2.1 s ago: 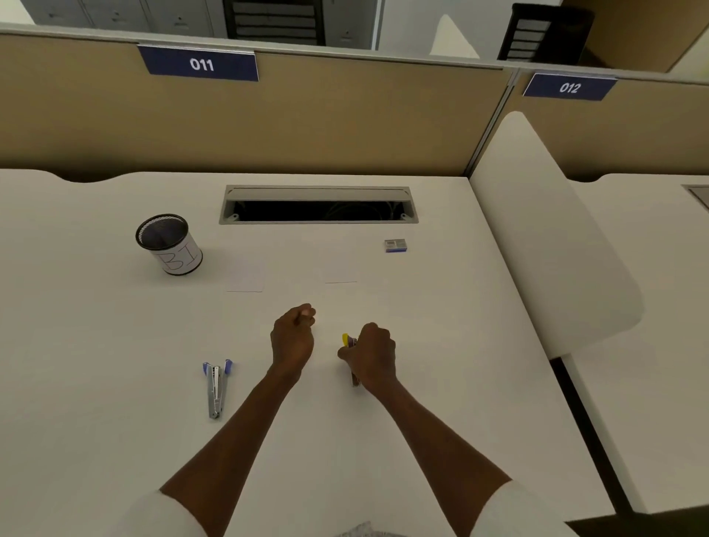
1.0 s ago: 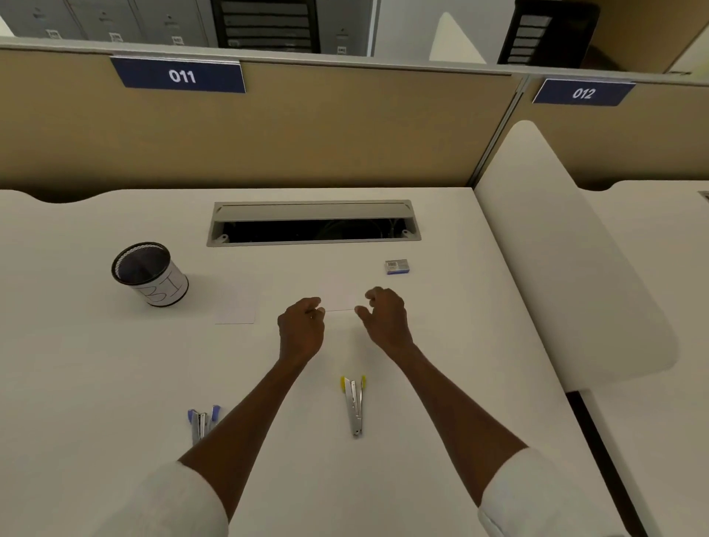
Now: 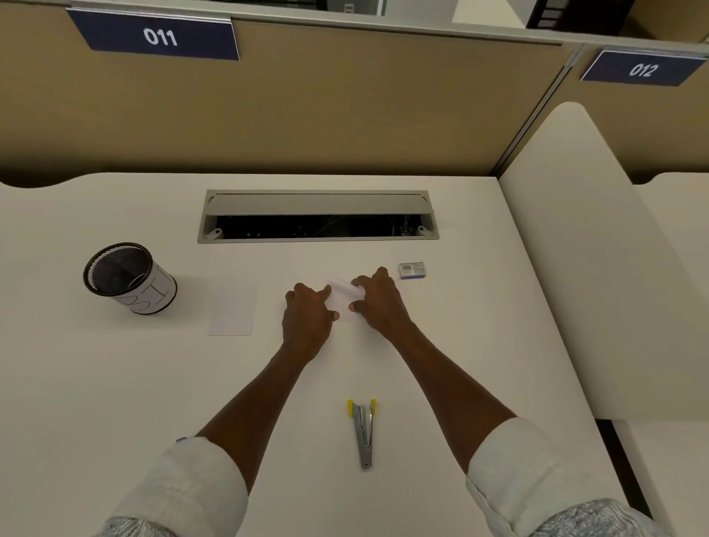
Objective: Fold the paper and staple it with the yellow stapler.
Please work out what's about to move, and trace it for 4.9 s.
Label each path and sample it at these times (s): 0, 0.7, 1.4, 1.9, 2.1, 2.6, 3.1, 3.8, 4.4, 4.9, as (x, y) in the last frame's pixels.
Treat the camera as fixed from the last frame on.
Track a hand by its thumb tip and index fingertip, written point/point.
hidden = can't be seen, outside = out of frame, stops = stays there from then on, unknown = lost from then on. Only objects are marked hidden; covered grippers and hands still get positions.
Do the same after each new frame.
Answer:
small white paper slip: (345, 297) (357, 290) (381, 318) (393, 320) (398, 320) (398, 325) (401, 330) (391, 328) (418, 312) (389, 307)
left hand: (336, 311)/(322, 283) (340, 288)/(336, 283) (350, 287)/(359, 304) (382, 311)/(374, 298) (391, 313)/(379, 294) (392, 318)/(374, 294) (393, 309)/(373, 288) (391, 307)/(354, 279) (345, 292)/(307, 262) (379, 318)/(348, 287)
right hand: (352, 304)/(357, 281) (365, 290)/(381, 275) (414, 304)/(398, 296) (422, 296)/(414, 286) (414, 303)/(416, 291) (405, 308)/(411, 298) (403, 311)/(410, 294) (406, 314)/(407, 290) (432, 303)/(432, 286) (409, 298)/(409, 285)

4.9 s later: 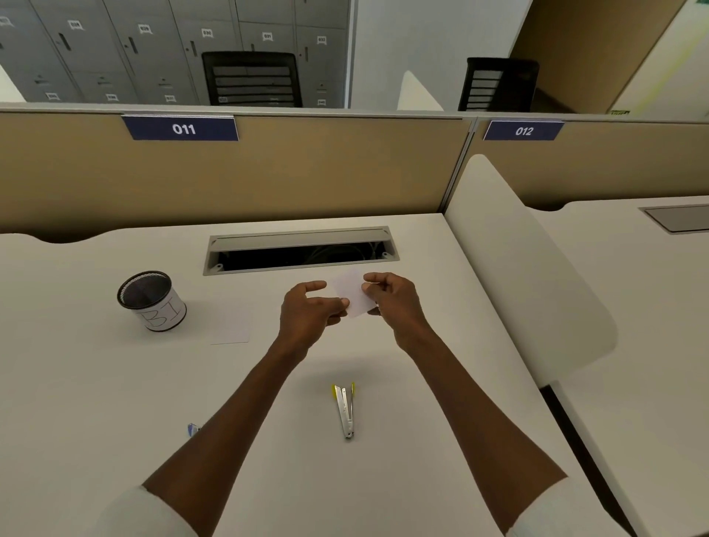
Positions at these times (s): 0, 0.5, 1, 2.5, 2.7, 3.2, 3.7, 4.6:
yellow-tipped metal stapler: (345, 410) (345, 410) (345, 410) (346, 337) (347, 333) (347, 330) (346, 332) (350, 391)
small white paper slip: (353, 295) (346, 298) (329, 309) (327, 306) (333, 308) (338, 308) (338, 310) (319, 310)
left hand: (346, 300)/(323, 284) (337, 304)/(320, 295) (322, 318)/(315, 315) (314, 313)/(307, 310) (320, 315)/(314, 310) (325, 314)/(319, 310) (326, 318)/(319, 313) (307, 319)/(303, 317)
right hand: (366, 285)/(367, 278) (360, 301)/(360, 300) (348, 363)/(358, 364) (341, 326)/(337, 319) (342, 321)/(338, 321) (340, 317)/(339, 321) (337, 320)/(339, 324) (339, 384)/(355, 377)

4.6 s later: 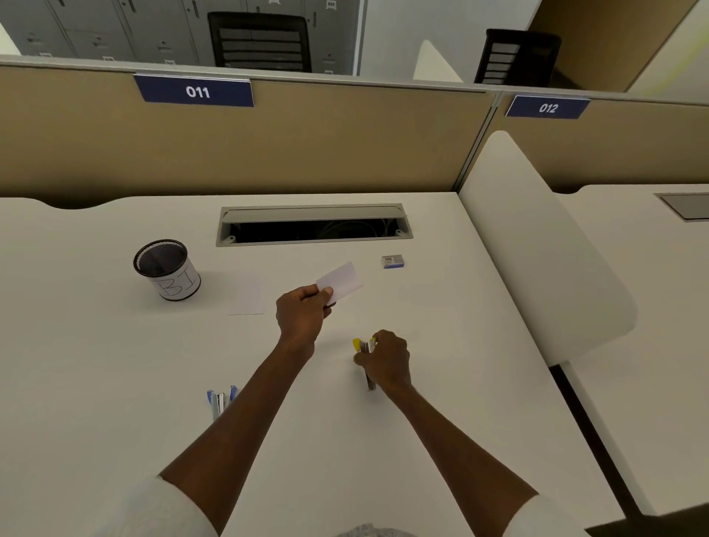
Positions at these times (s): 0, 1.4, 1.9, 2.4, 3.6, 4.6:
yellow-tipped metal stapler: (367, 363) (360, 386) stops
small white paper slip: (339, 283) (327, 297) (285, 273) (201, 247) (277, 271) (304, 270)
left hand: (328, 292)/(323, 290) (314, 305)/(314, 303) (188, 323)/(188, 322) (167, 344)/(148, 335) (243, 279)/(239, 272) (276, 272)/(278, 281)
right hand: (356, 357)/(371, 350) (343, 302)/(345, 298) (299, 268)/(297, 271) (212, 242)/(210, 243) (303, 279)/(295, 260) (323, 268)/(323, 261)

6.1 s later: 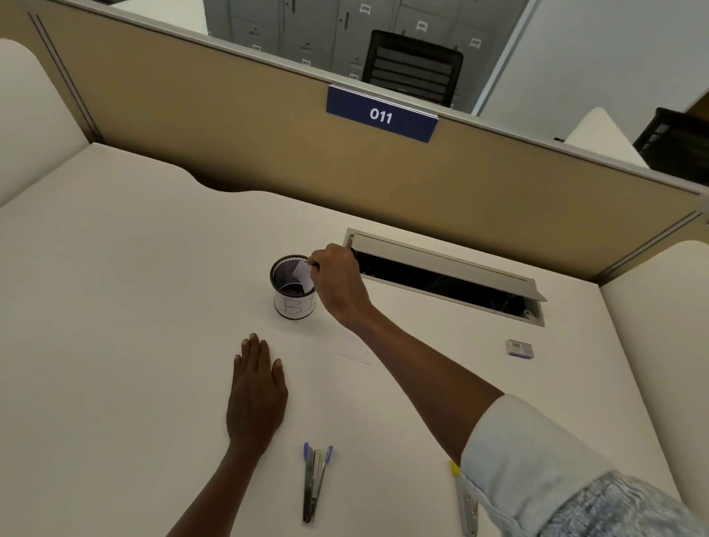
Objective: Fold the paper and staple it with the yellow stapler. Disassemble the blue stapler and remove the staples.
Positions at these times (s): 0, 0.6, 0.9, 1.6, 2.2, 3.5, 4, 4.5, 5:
blue-tipped metal stapler: (314, 482) (314, 482) (314, 482) (314, 482) (315, 481) (313, 438) (317, 431) (324, 423) (337, 415)
left hand: (274, 365)/(258, 343) (272, 366)/(258, 345) (286, 367)/(277, 352) (318, 429)/(314, 409) (291, 425)/(299, 426) (308, 435)/(302, 412) (299, 421)/(294, 400) (279, 389)/(285, 376) (283, 382)/(292, 372)
right hand: (321, 265)/(314, 271) (346, 278)/(347, 296) (420, 363)/(411, 369) (461, 452)/(450, 438) (300, 468)/(325, 439) (309, 424)/(311, 408) (333, 408)/(326, 403) (359, 415)/(357, 404) (388, 429)/(387, 422)

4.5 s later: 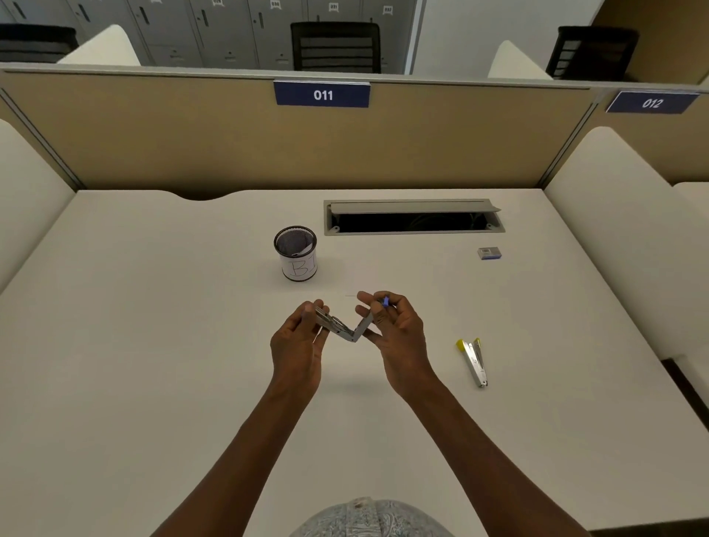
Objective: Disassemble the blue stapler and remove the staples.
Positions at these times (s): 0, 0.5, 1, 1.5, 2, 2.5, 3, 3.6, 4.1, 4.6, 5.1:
blue-tipped metal stapler: (352, 330) (360, 323) (359, 325) (355, 337) (357, 342) (355, 341) (349, 336) (351, 344) (349, 346) (352, 370) (352, 371)
left hand: (312, 310)/(313, 306) (313, 306)/(317, 302) (317, 300)/(323, 292) (325, 297)/(331, 287) (327, 302)/(333, 293) (323, 298)/(330, 291) (323, 294)/(327, 280) (325, 297)/(333, 286) (322, 303)/(337, 300) (329, 344)/(329, 347) (330, 349)/(330, 357)
right hand: (374, 304)/(371, 299) (398, 310)/(395, 304) (389, 340)/(378, 341) (341, 301)/(337, 327) (343, 310)/(336, 329) (353, 318)/(339, 319) (349, 331)/(346, 322) (344, 334)/(340, 326) (345, 333)/(339, 330) (352, 359)/(349, 368) (356, 371)/(350, 364)

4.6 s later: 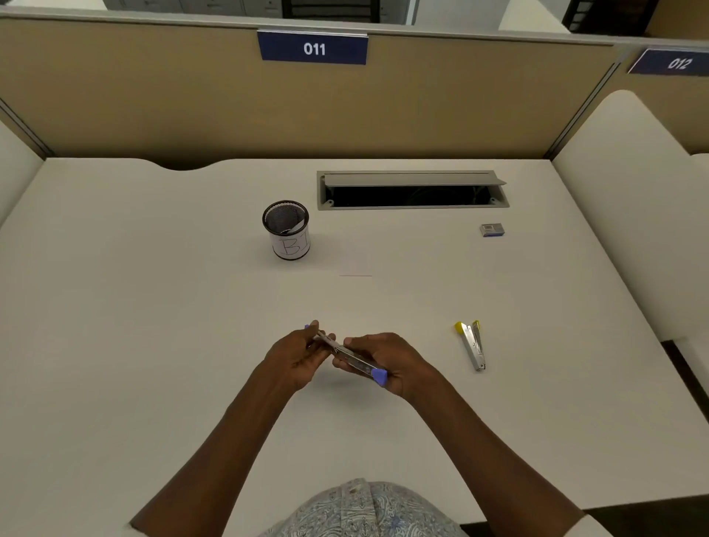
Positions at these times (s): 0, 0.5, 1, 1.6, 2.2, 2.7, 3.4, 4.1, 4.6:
blue-tipped metal stapler: (347, 354) (345, 353) (350, 346) (353, 357) (337, 318) (333, 322) (337, 324) (347, 324) (346, 325)
left hand: (322, 328)/(322, 332) (324, 333)/(323, 342) (329, 327)/(333, 335) (331, 338)/(333, 345) (319, 315)/(320, 318) (316, 316)/(304, 332) (317, 321)/(304, 341) (303, 310)/(301, 323) (273, 308)/(266, 293)
right hand: (346, 345)/(343, 354) (350, 357)/(344, 350) (355, 352)/(348, 351) (349, 349)/(347, 358) (349, 325)/(351, 319) (348, 322)/(346, 322) (350, 326)/(343, 316) (338, 364)/(332, 361) (325, 338)/(315, 334)

